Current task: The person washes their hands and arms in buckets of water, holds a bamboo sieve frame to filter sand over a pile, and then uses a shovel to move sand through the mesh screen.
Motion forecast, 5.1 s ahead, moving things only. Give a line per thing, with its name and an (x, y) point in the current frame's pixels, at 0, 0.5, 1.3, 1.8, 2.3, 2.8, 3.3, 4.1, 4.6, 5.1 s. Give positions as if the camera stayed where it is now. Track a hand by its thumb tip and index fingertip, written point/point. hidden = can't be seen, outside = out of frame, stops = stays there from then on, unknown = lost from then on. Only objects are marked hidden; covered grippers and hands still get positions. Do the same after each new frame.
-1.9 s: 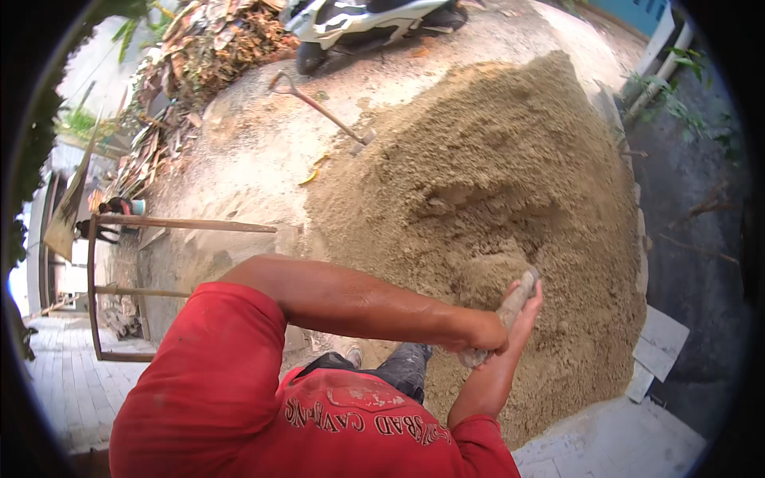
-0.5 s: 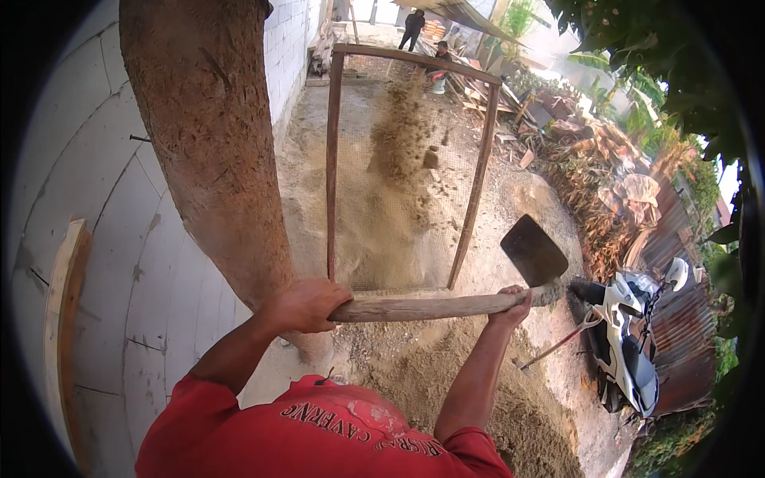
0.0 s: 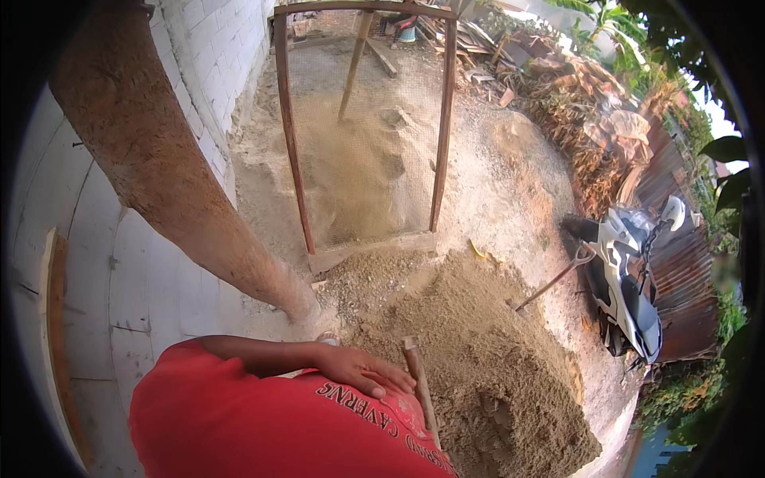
wooden-handled hoe: (427, 406) (434, 456) (422, 460) (389, 456) outside (530, 455) (516, 454) (513, 420) (418, 218) (447, 396)
left hand: (382, 397)/(411, 390) (428, 438)/(439, 434) (386, 389)/(401, 386) (370, 361)/(380, 362) (384, 392)/(391, 392) (458, 435)/(461, 424) outside/(508, 477) (450, 377)/(445, 381) (258, 223)/(256, 208) (392, 331)/(411, 323)
right hand: (450, 417)/(442, 419) (447, 476)/(441, 474) (435, 476)/(430, 473) outside outside (530, 447)/(526, 451) (521, 453)/(519, 445) (544, 435)/(537, 433) (492, 203)/(480, 210) (478, 424)/(472, 421)

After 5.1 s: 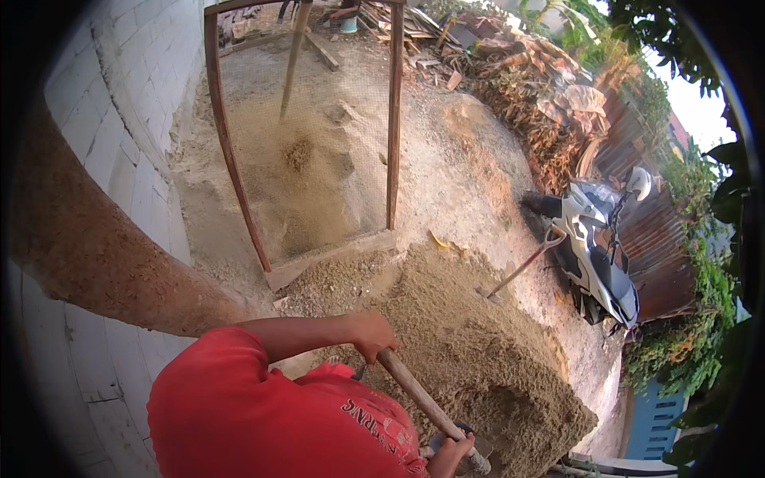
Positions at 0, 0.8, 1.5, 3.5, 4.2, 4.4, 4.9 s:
wooden-handled hoe: (438, 415) outside (506, 457) (443, 414) (500, 471) (444, 430) (493, 465)
left hand: (371, 364)/(389, 351) outside (508, 474)/(497, 475) (382, 356)/(391, 350) (437, 445)/(442, 439) (399, 428)/(398, 414) outside
right hand: (472, 432)/(465, 430) outside (507, 457)/(499, 454) (474, 431)/(469, 432) (498, 462)/(491, 465) (437, 421)/(432, 421) (493, 462)/(488, 455)

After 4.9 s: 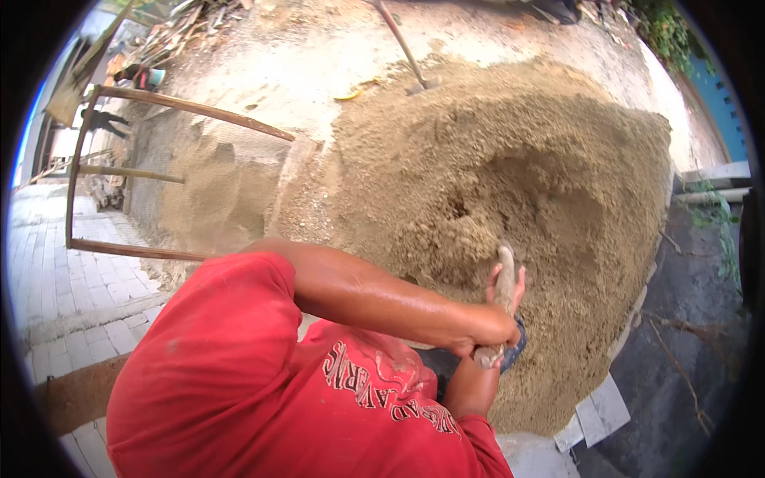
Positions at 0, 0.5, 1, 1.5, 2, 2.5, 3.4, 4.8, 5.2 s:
wooden-handled hoe: (504, 289) (438, 300) (123, 252) (292, 263) (460, 345) (497, 249) (468, 299) (288, 258) (399, 347)
left hand: (520, 344)/(514, 328) (317, 349)/(333, 355) (137, 375)/(126, 337) (215, 320)/(218, 308) (319, 332)/(332, 320) (378, 275)/(382, 259) (455, 346)/(444, 353) (194, 292)/(192, 287) (287, 299)/(287, 294)
right hand: (522, 276)/(513, 267) (539, 251)/(535, 245) (152, 136)/(148, 150) (373, 201)/(367, 213) (535, 335)/(529, 340) (486, 237)/(484, 243) (502, 262)/(491, 266) (401, 201)/(394, 211) (488, 368)/(486, 362)

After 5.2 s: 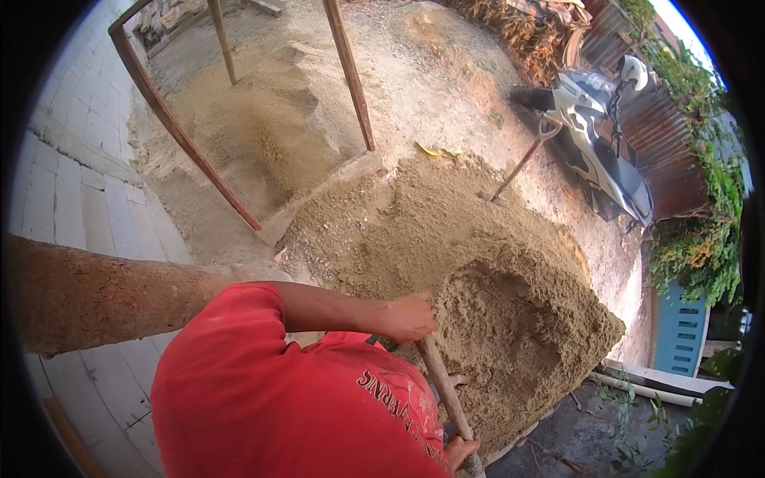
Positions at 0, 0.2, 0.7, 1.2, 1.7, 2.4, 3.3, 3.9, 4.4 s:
wooden-handled hoe: (451, 403) (441, 419) (570, 444) (512, 358) (526, 373) (528, 387) (346, 217) (477, 394) (610, 377)
left hand: (413, 336)/(414, 330) (407, 352)/(414, 343) (499, 410)/(505, 401) (460, 368)/(459, 355) (535, 396)/(529, 395) (534, 409)/(521, 405) (169, 266)/(165, 268) (385, 343)/(386, 339) (507, 378)/(503, 365)
right hand: (474, 434)/(468, 430) (463, 448)/(456, 443) (583, 442)/(579, 442) (507, 350)/(500, 350) (525, 364)/(517, 359) (536, 379)/(530, 379) (440, 169)/(432, 177) (508, 403)/(501, 404) (614, 369)/(613, 370)

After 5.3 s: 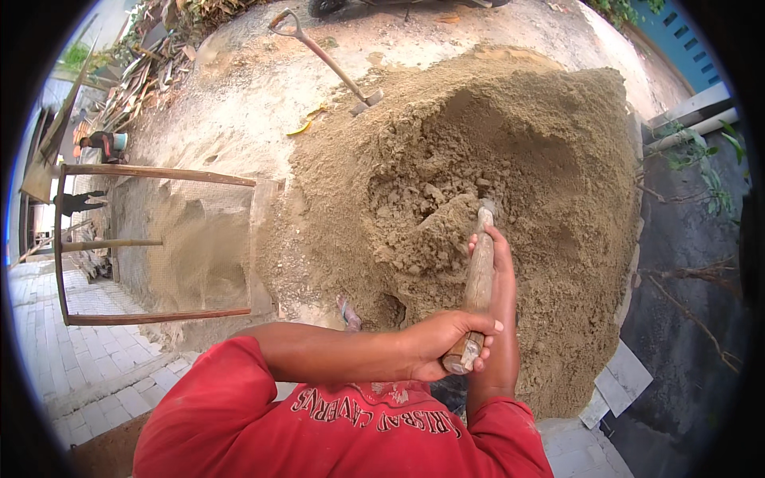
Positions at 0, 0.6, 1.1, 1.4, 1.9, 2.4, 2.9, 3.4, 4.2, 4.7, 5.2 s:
wooden-handled hoe: (480, 269) (479, 331) (141, 305) (112, 358) (294, 333) (355, 272) (413, 181) (449, 235) (289, 289) (116, 333) (306, 327)
left hand: (498, 327)/(491, 333) (406, 419)/(399, 425) (169, 402)/(162, 395) (145, 434)/(140, 434) (218, 372)/(212, 354) (273, 358)/(277, 345) (424, 298)/(420, 297) (469, 302)/(463, 309) (193, 361)/(209, 355) (150, 412)/(143, 412) (233, 353)/(234, 339)
right hand: (487, 222)/(480, 229) (489, 298)/(487, 300) (137, 225)/(157, 217) (96, 256)/(103, 267) (392, 275)/(387, 286) (366, 223)/(387, 219) (409, 176)/(417, 177) (448, 200)/(444, 207) (399, 200)/(417, 207) (111, 252)/(117, 263) (380, 275)/(380, 284)

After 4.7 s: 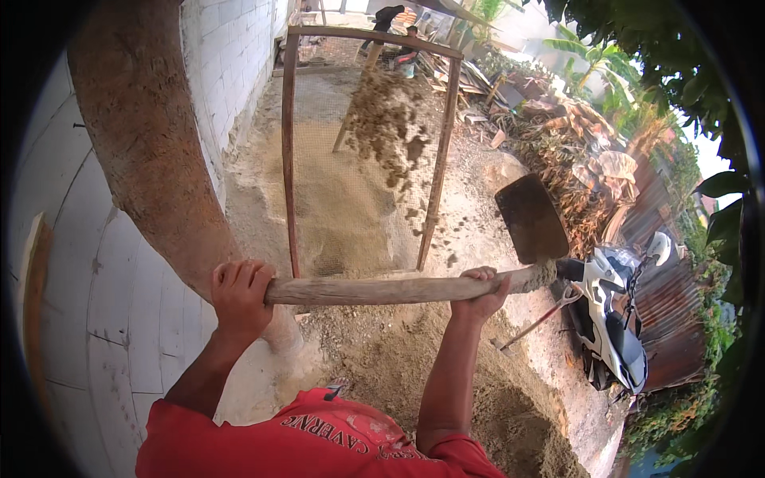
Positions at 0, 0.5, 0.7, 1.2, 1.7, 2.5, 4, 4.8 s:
wooden-handled hoe: (448, 288) (442, 438) (457, 475) outside (481, 471) outside (437, 456) outside
left hand: (269, 282)/(270, 273) (370, 375)/(379, 370) (382, 403)/(389, 398) outside outside outside (395, 397)/(402, 392) outside
right hand: (510, 275)/(495, 276) (483, 455)/(473, 456) outside outside (475, 463)/(470, 463) outside outside outside

